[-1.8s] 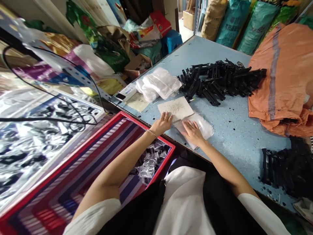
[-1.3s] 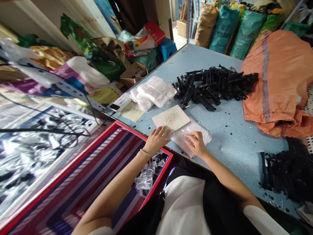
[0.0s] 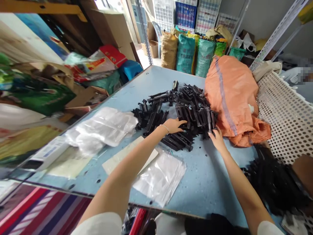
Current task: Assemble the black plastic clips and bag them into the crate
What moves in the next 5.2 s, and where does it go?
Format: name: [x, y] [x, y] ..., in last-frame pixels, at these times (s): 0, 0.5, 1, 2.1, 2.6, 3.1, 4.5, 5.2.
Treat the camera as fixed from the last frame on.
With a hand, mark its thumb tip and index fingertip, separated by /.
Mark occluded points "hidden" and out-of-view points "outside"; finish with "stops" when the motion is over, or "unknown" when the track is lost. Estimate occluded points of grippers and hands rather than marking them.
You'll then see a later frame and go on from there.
black plastic clip: hidden [201, 190] [199, 202] [204, 217] [203, 223] [200, 219] [199, 212] [190, 206]
left hand: [183, 130]/[186, 121] [200, 183]/[210, 179] [205, 221]/[199, 184] [199, 225]/[202, 200] [198, 233]/[204, 206] [197, 234]/[202, 199] [190, 227]/[196, 196] [191, 223]/[191, 188]
right hand: [210, 132]/[210, 131] [209, 171]/[209, 170] [211, 191]/[209, 195] [212, 208]/outside [216, 227]/outside [212, 224]/outside [206, 214]/[213, 222] [201, 206]/[203, 206]

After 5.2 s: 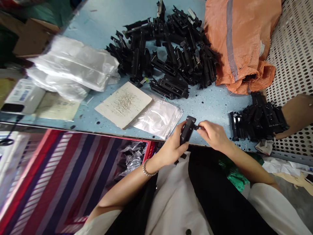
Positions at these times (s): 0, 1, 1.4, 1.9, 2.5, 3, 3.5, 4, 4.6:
black plastic clip: [186, 134] [186, 126] [186, 125] [181, 121] [204, 126] [213, 125] stops
black plastic clip: hidden hidden hidden hidden [208, 70] [194, 101] [188, 108] [197, 126] hidden
black plastic clip: hidden hidden hidden hidden hidden hidden hidden [209, 76] [198, 113]
left hand: [187, 142]/[187, 121] [189, 135]/[184, 113] [189, 134]/[185, 113] [187, 124]/[182, 110] [202, 125]/[202, 116] [202, 103]/[191, 88] [191, 102]/[189, 95] [194, 122]/[193, 113] [201, 113]/[195, 99]
right hand: [195, 130]/[197, 133] [197, 115]/[194, 126] [193, 114]/[197, 126] [191, 118]/[194, 121] [206, 78]/[213, 72] [207, 109]/[206, 102] [193, 123]/[195, 123] [205, 76]/[207, 79] [205, 108]/[204, 104]

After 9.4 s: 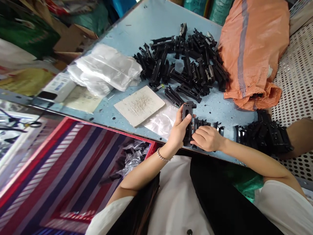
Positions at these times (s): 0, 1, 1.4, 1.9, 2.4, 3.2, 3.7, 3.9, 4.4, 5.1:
pair of black plastic clips: hidden [195, 125] [189, 125] [185, 132] [182, 144] [190, 121] [185, 113] [177, 132] [171, 131] hidden
clear plastic bag: hidden hidden hidden hidden [174, 120] [171, 124] [169, 122] [173, 118] [169, 129] hidden
left hand: [189, 115]/[185, 104] [197, 123]/[195, 111] [190, 118]/[189, 109] [189, 126]/[185, 121] [190, 134]/[193, 135] [166, 122]/[162, 122] [158, 121]/[164, 115] [163, 123]/[166, 110] [174, 149]/[184, 135] unknown
right hand: [189, 142]/[194, 143] [202, 121]/[202, 117] [193, 130]/[195, 132] [213, 136]/[216, 128] [205, 136]/[201, 126] [189, 128]/[185, 129] [186, 122]/[183, 125] [180, 135]/[176, 142] [176, 135]/[177, 142] [201, 121]/[193, 120]

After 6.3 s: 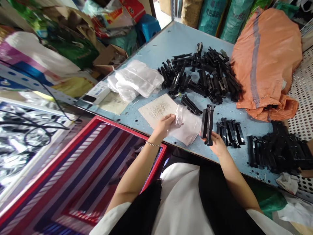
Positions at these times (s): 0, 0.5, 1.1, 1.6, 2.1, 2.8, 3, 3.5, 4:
pair of black plastic clips: [207, 124] [209, 120] [214, 121] [223, 122] [217, 121] [223, 120] [228, 121] [230, 141] [218, 137]
clear plastic bag: [185, 123] [189, 132] [195, 131] [199, 129] [202, 135] [203, 131] [205, 129] [214, 127] [201, 123]
left hand: [177, 115]/[175, 120] [188, 127]/[185, 130] [191, 131]/[192, 124] [197, 133]/[199, 133] [206, 132]/[204, 132] [194, 128]/[194, 129] [195, 128]/[201, 122] [209, 138]/[215, 125] [199, 142]/[210, 131]
right hand: [208, 134]/[205, 134] [207, 129]/[206, 131] [212, 130]/[208, 130] [217, 131]/[215, 132] [214, 133]/[213, 135] [220, 130]/[218, 130] [225, 131]/[224, 132] [225, 149]/[217, 153] [215, 139]/[210, 147]

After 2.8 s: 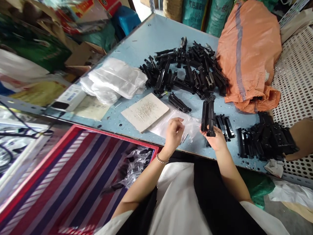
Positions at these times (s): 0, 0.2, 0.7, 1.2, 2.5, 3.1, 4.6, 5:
pair of black plastic clips: [208, 116] [213, 116] [213, 137] [200, 135] hidden hidden hidden hidden
clear plastic bag: [192, 129] [195, 126] [203, 124] [189, 121] hidden hidden hidden hidden
pair of black plastic clips: hidden hidden hidden [216, 128] [204, 129] [184, 113] [183, 113] [192, 125]
left hand: [183, 127]/[183, 127] [184, 126]/[190, 119] [199, 135]/[202, 122] [188, 140]/[197, 128] [176, 132]/[176, 133] [173, 127]/[167, 125] [172, 124]/[169, 122] [165, 125]/[171, 117]
right hand: [208, 126]/[207, 127] [213, 127]/[212, 127] [213, 144]/[207, 149] [203, 136]/[200, 144] [206, 137]/[206, 138] [184, 120]/[180, 121] [181, 121]/[181, 121] [192, 131]/[188, 134]

